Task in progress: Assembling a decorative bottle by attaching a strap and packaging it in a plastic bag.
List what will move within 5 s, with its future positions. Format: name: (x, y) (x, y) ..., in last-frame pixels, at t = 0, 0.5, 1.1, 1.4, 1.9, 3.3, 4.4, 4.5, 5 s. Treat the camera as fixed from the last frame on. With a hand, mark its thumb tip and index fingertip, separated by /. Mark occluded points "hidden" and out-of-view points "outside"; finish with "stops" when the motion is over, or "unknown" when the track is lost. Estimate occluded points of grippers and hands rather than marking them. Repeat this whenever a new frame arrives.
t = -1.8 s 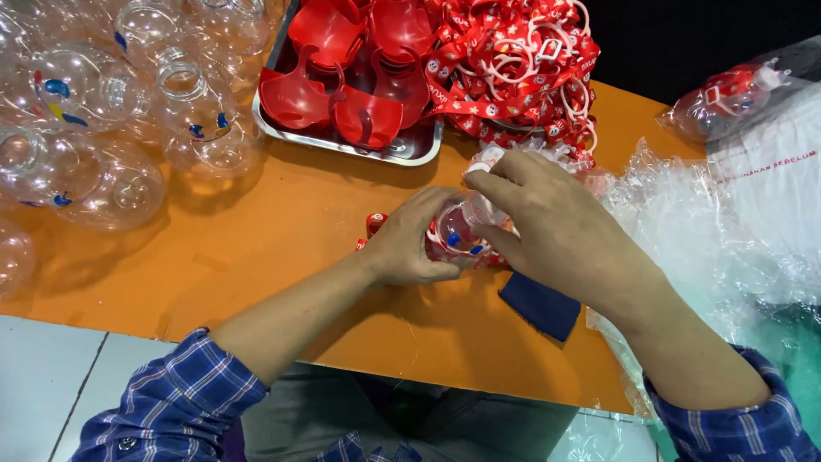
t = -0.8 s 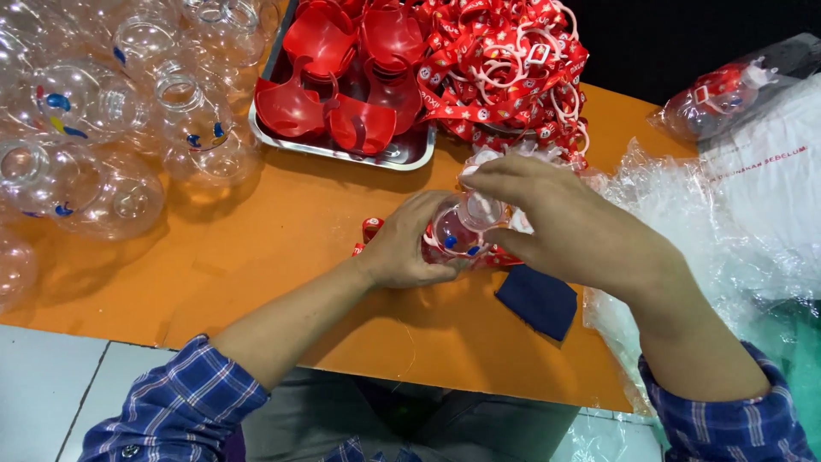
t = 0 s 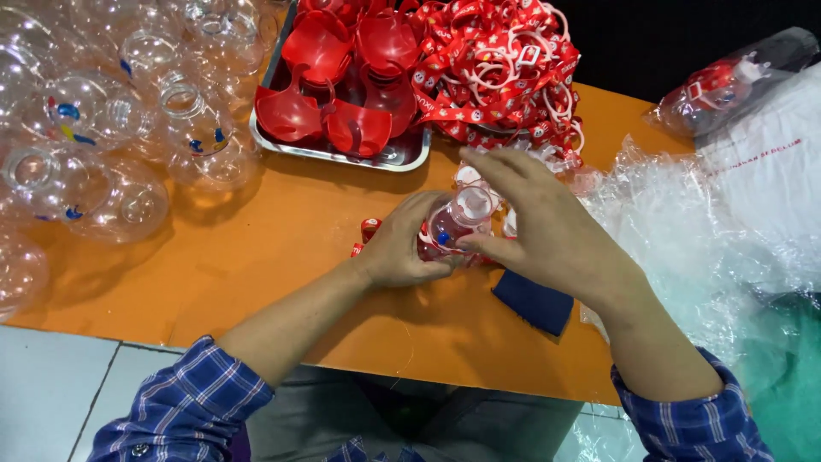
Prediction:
clear bottle with red sleeve: (448, 228) (449, 228) (450, 230) (451, 232) (444, 231) (440, 233) (463, 224) (458, 213) (443, 189)
white bottle cap: (473, 204) (473, 204) (468, 202) (468, 205) (454, 202) (451, 203) hidden hidden (431, 235)
red patterned strap: (367, 231) (367, 231) (367, 231) (367, 231) (367, 231) (367, 231) (401, 228) (439, 258) (437, 260)
left hand: (460, 260)/(461, 201) (458, 262)/(462, 195) (459, 265)/(455, 202) (461, 262)/(450, 194) (449, 260)/(451, 194) (432, 282)/(435, 183) (430, 267)/(444, 176) (425, 256)/(430, 195) (418, 220)/(416, 219)
right hand: (460, 246)/(461, 151) (462, 222)/(468, 181) (473, 236)/(507, 167) (475, 245)/(489, 199) (459, 258)/(477, 206) (428, 264)/(458, 198) (525, 219)/(473, 222) (538, 212)/(468, 214) (467, 218)/(455, 193)

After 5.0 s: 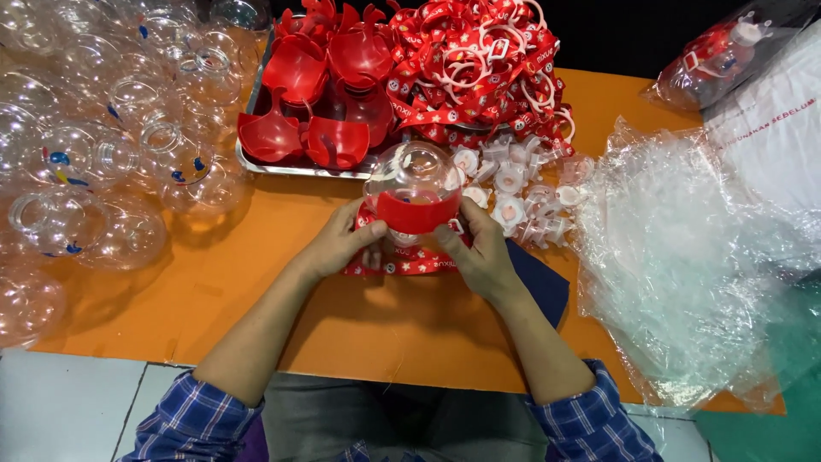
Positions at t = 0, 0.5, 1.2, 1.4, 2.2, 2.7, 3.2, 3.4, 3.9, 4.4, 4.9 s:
red patterned strap: (408, 263) (426, 279) stops
clear plastic bag: hidden hidden hidden hidden (678, 311) (762, 326) (702, 272) (611, 257) (539, 291) (480, 257) (441, 356)
left hand: (393, 225)/(395, 224) (386, 240)/(383, 187) (480, 326)/(485, 292) (558, 353)/(576, 335) (644, 316)/(656, 274) (684, 362)/(697, 285) (640, 279)/(671, 268) (602, 235)/(621, 245) (490, 238)/(513, 256) (377, 204)/(405, 231) (175, 396)/(294, 391)
right hand: (432, 220)/(425, 195) (446, 241)/(467, 190) (624, 256)/(668, 242) (643, 263)/(680, 256) (659, 283)/(672, 261) outside (765, 283)/(739, 244) (759, 295)/outside (613, 233)/(605, 244) (624, 261)/(621, 252) (596, 245)/(582, 233)

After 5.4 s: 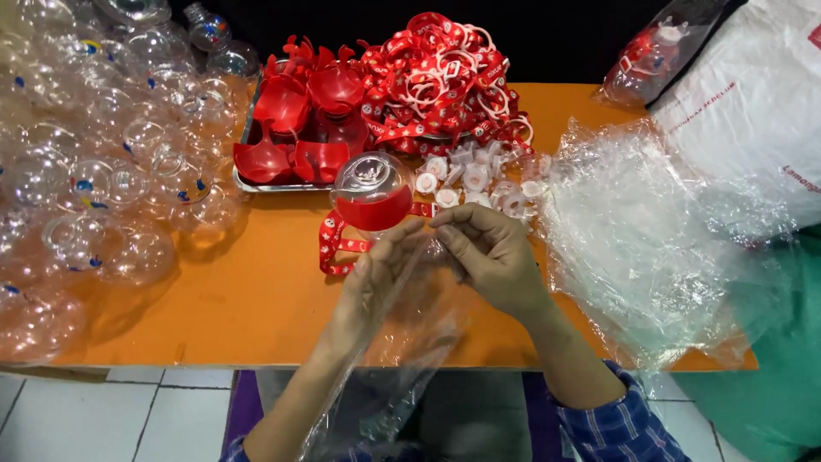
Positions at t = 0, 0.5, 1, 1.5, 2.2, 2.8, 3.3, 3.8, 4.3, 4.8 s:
clear plastic bag: (391, 346) (389, 354) (408, 346) (407, 319) (374, 233) (332, 149) (318, 125) (325, 123) (312, 129) (333, 120)
left hand: (359, 264)/(419, 221) (399, 260)/(399, 255) (362, 235)/(372, 241) (324, 187)/(331, 198) (338, 174)/(341, 179) (337, 182)/(343, 190) (345, 228)/(330, 152) (371, 234)/(346, 152) (379, 224)/(348, 149) (377, 214)/(342, 143)
right hand: (441, 232)/(433, 225) (434, 259)/(424, 231) (437, 222)/(431, 224) (400, 173)/(403, 179) (391, 159)/(399, 170) (392, 220)/(398, 121) (346, 222)/(368, 146) (374, 211)/(383, 150) (376, 209)/(392, 144) (390, 200)/(392, 154)

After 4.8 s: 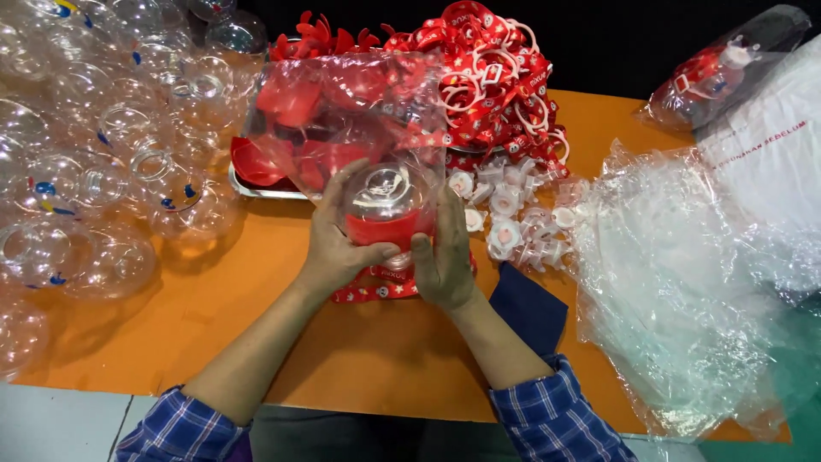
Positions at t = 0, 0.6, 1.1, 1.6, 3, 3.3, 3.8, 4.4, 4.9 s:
clear bottle with red sleeve: (389, 209) (396, 216) (383, 212) (389, 213) (394, 226) (387, 227) (398, 230) stops
clear plastic bag: (359, 135) (378, 162) (371, 152) (366, 162) (379, 195) (382, 200) (393, 207) stops
left hand: (402, 252)/(365, 160) (414, 271)/(377, 172) (404, 261)/(368, 167) (410, 261)/(382, 183) (410, 271)/(408, 242) (383, 291)/(349, 187) (413, 281)/(392, 207) (413, 289)/(381, 195) (415, 286)/(387, 213)
right hand: (420, 237)/(425, 180) (415, 249)/(444, 172) (407, 246)/(407, 190) (410, 245)/(433, 180) (414, 263)/(410, 214) (425, 287)/(450, 189) (433, 255)/(428, 190) (449, 242)/(406, 204) (462, 233)/(411, 209)

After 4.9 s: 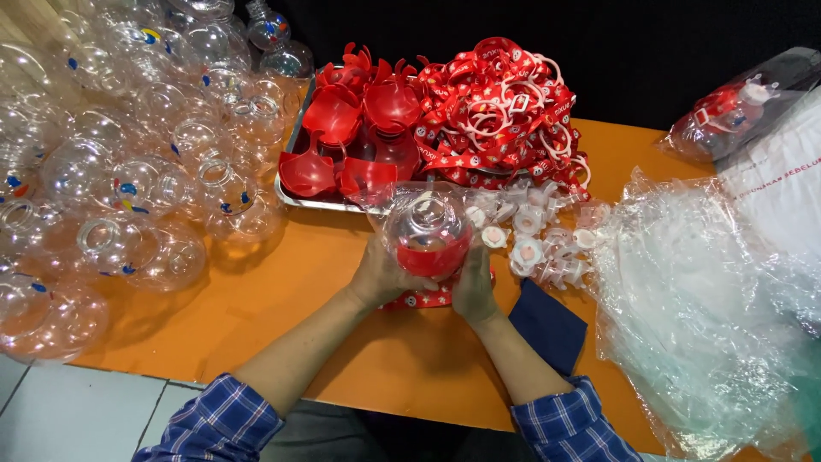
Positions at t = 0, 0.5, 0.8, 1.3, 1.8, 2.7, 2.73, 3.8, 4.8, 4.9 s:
clear bottle with red sleeve: (431, 236) (432, 239) (444, 240) (439, 230) (447, 237) (436, 231) (437, 231) (449, 270) (440, 275) (440, 275)
white bottle cap: hidden hidden hidden hidden hidden hidden hidden (442, 228) (441, 248) (441, 248)
red patterned strap: (422, 298) (422, 298) (448, 296) (432, 295) (432, 295) (432, 295) (432, 295) (414, 232) (471, 233) (475, 233)
clear plastic bag: (427, 218) (431, 225) (445, 232) (435, 226) (443, 229) (429, 223) (429, 223) (449, 282) (438, 282) (441, 282)
left hand: (443, 288)/(420, 221) (450, 282)/(425, 229) (453, 302)/(435, 233) (453, 275)/(428, 213) (448, 288)/(397, 180) (453, 281)/(410, 194) (451, 278)/(420, 206) (431, 236)/(399, 202) (393, 243)/(409, 208) (404, 256)/(415, 208)
right hand: (488, 241)/(441, 218) (487, 239)/(436, 216) (503, 261)/(491, 199) (478, 259)/(461, 206) (508, 237)/(501, 177) (488, 242)/(448, 218) (487, 242)/(446, 220) (453, 316)/(445, 252) (455, 301)/(488, 229) (455, 310)/(473, 255)

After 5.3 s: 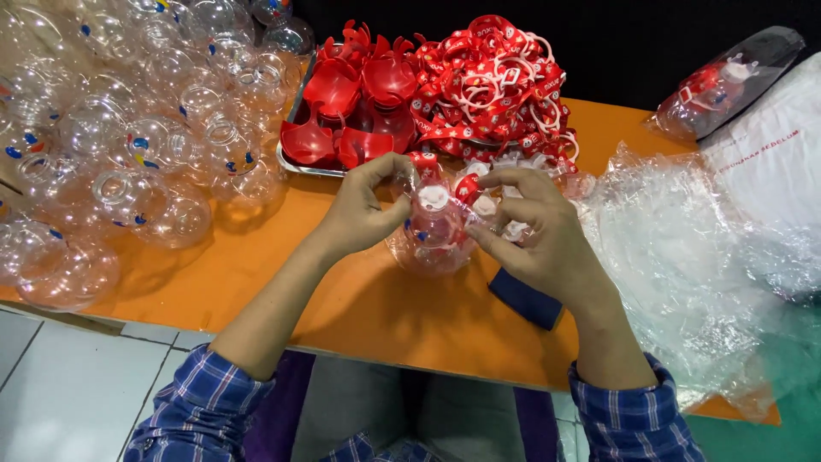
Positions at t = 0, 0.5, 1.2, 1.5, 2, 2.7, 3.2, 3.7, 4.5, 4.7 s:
clear bottle with red sleeve: (432, 231) (446, 233) (443, 235) (448, 235) (436, 235) (455, 239) (456, 242) stops
white bottle cap: (434, 199) (443, 202) (444, 201) (450, 201) (438, 200) (467, 198) (478, 208) (472, 205) (460, 199) (460, 199)
red patterned strap: (467, 189) (445, 166) (450, 152) (456, 167) (471, 211) (480, 259) (487, 255) (487, 208) (506, 133) (484, 114)
clear plastic bag: (432, 231) (459, 237) (448, 236) (453, 238) (441, 237) (453, 229) (461, 220) (465, 257) stops
left hand: (407, 199)/(420, 183) (420, 181)/(430, 173) (421, 166)/(431, 169) (428, 167)/(444, 166) (437, 170)/(440, 157) (441, 126)/(460, 127) (423, 165)/(415, 146) (443, 261)/(468, 198) (465, 194)/(485, 134) (458, 117)/(472, 88)
right hand: (471, 229)/(502, 241) (466, 188)/(475, 156) (478, 191)/(458, 142) (471, 205)/(448, 160) (481, 183)/(460, 145) (498, 211)/(517, 203) (511, 218)/(519, 221) (510, 171)/(506, 131) (623, 88)/(580, 63) (534, 137)/(528, 97)

